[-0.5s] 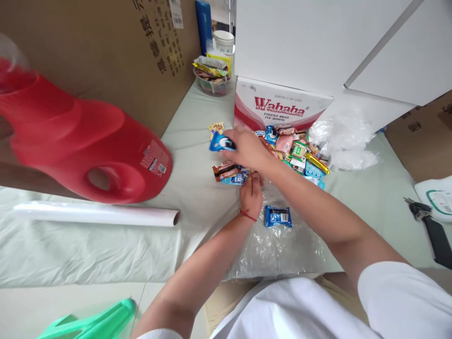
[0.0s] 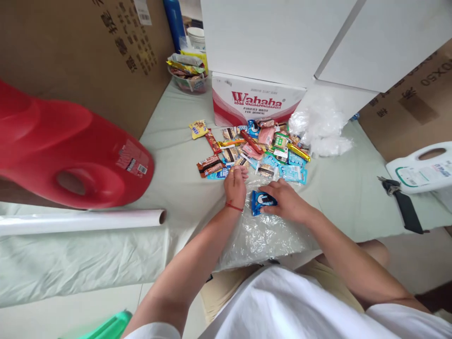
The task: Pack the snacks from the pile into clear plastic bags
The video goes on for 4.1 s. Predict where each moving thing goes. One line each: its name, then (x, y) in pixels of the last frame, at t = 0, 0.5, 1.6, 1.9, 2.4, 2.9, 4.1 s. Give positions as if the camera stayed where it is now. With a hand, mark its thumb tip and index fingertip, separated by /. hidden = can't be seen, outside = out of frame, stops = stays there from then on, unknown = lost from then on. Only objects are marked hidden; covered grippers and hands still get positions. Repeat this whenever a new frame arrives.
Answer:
clear plastic wrap sheet: (263, 226) (264, 224) (261, 219) (260, 222) (259, 227) (260, 227) (252, 207)
blue cookie packet: (257, 211) hidden hidden hidden hidden hidden (265, 205)
left hand: (236, 167)/(245, 170) (241, 171)/(245, 169) (243, 182)/(238, 178) (236, 190)/(240, 186) (230, 235)/(235, 229) (240, 229)/(256, 225) (262, 227)/(272, 216)
right hand: (261, 211)/(258, 191) (267, 212)/(261, 196) (277, 177)/(276, 177) (284, 186)/(281, 187) (293, 235)/(286, 229) (274, 256)/(268, 256) (263, 195)/(258, 198)

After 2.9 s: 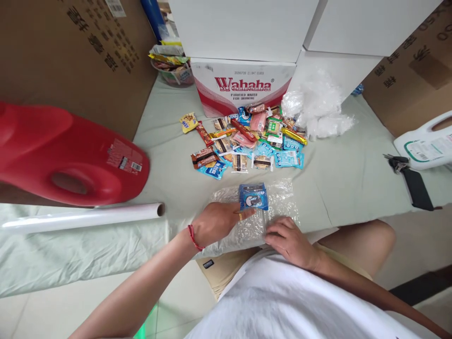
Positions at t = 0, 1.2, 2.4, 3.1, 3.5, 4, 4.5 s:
clear plastic wrap sheet: (254, 213) (244, 195) (246, 191) (268, 187) (265, 188) (266, 189) (250, 189)
blue cookie packet: hidden (253, 191) (244, 193) (262, 192) (266, 189) (266, 188) (266, 184)
blue cookie packet: (253, 197) (252, 189) (244, 192) (259, 191) (264, 188) (263, 187) (263, 183)
left hand: (235, 216)/(251, 212) (254, 213)/(264, 202) (216, 189)/(208, 186) (252, 183)/(256, 182) (258, 198)/(260, 181) (257, 198)/(261, 182) (251, 201)/(259, 192)
right hand: (269, 239)/(263, 240) (256, 183)/(252, 186) (252, 199)/(241, 188) (255, 198)/(244, 188) (276, 178)/(279, 169) (278, 187)/(285, 192) (243, 181)/(244, 181)

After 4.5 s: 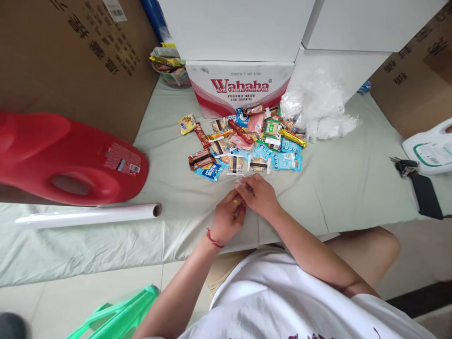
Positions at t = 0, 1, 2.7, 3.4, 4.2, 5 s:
clear plastic wrap sheet: (244, 193) (254, 182) hidden hidden hidden hidden
clear plastic bowl: (171, 72) (171, 72) (171, 72) (171, 72) (192, 115) (264, 114)
left hand: (244, 205)/(252, 197) (255, 187)/(255, 177) (310, 213)/(310, 216) (190, 125)/(190, 119) (193, 144)/(194, 144) (231, 111)/(232, 118)
right hand: (237, 185)/(239, 184) (283, 205)/(276, 204) (356, 124)/(354, 126) (332, 177)/(328, 168) (335, 176)/(329, 169) (338, 176)/(330, 171)

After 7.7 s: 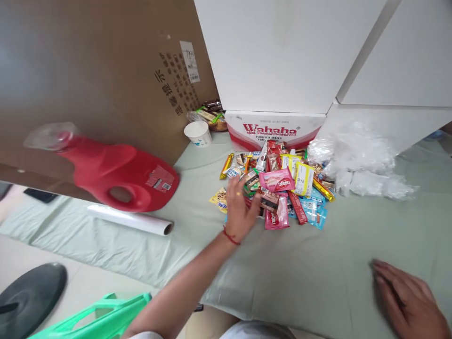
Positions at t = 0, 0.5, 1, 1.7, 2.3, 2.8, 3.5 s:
white paper cup: (198, 134) (197, 131) (221, 167) (330, 289) (331, 266) (351, 297) outside
crumpled plastic wad: hidden hidden (222, 164) (293, 160) (341, 158) hidden hidden
left hand: (257, 193)/(248, 178) (205, 134)/(201, 132) (221, 191)/(225, 189) (309, 309)/(324, 317) (298, 274)/(310, 276) (307, 291)/(318, 300) (259, 272)/(243, 287)

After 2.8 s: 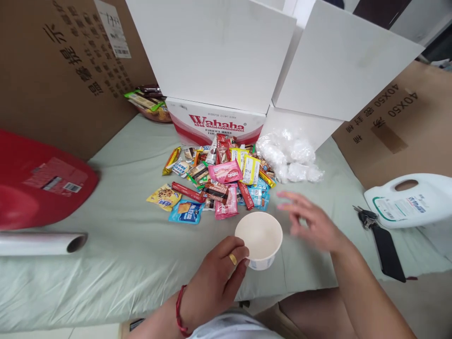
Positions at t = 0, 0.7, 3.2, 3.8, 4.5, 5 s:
white paper cup: (258, 239) (358, 158) (344, 143) stops
pink ribbed plastic bowl: (153, 107) (153, 107) (206, 132) (236, 148) (340, 231) (347, 196)
yellow and white snack packet: hidden hidden hidden hidden (259, 228) (252, 209)
left hand: (244, 260)/(252, 264) (204, 261)/(185, 280) (159, 149)/(153, 159) (197, 168)/(202, 166) (265, 256)/(268, 239) (254, 235)/(265, 227)
right hand: (285, 221)/(275, 206) (359, 161)/(366, 159) (313, 259)/(309, 253) (316, 259)/(310, 254) (354, 284)/(354, 265) (344, 216)/(339, 212)

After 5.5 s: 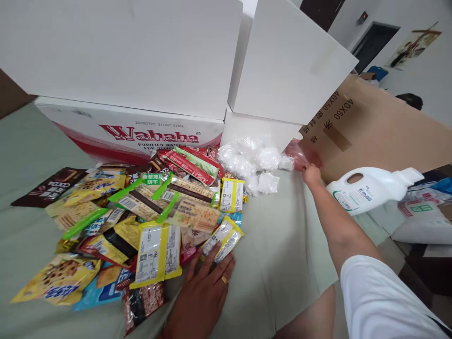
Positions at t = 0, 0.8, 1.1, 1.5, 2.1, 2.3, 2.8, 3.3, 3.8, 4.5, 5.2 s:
yellow and white snack packet: (222, 239) (225, 253) (222, 262) (222, 262) hidden hidden hidden hidden hidden hidden hidden
crumpled clear plastic bag: (265, 183) (267, 194) (236, 243) (239, 260) (224, 283) (225, 295) (226, 284) (225, 283) (233, 290) (237, 308) (245, 295)
crumpled clear plastic bag: hidden (272, 190) (244, 237) (250, 253) (287, 218) (259, 223) stops
left hand: (228, 277)/(238, 261) (220, 274)/(225, 266) (221, 273)/(212, 242) (217, 275)/(214, 258) (201, 282)/(198, 270) (202, 284)/(198, 272) (210, 286)/(204, 260) (210, 278)/(205, 283) (196, 254)/(220, 259) (230, 310)/(226, 299) (216, 294)/(214, 282)
right hand: (305, 170)/(304, 168) (278, 194)/(283, 194) (250, 245)/(252, 238) (255, 255)/(259, 247) (298, 212)/(303, 209) (274, 209)/(278, 202) (241, 294)/(246, 283) (245, 286)/(246, 277) (256, 309)/(256, 304) (261, 287)/(261, 261) (271, 267)/(271, 255)

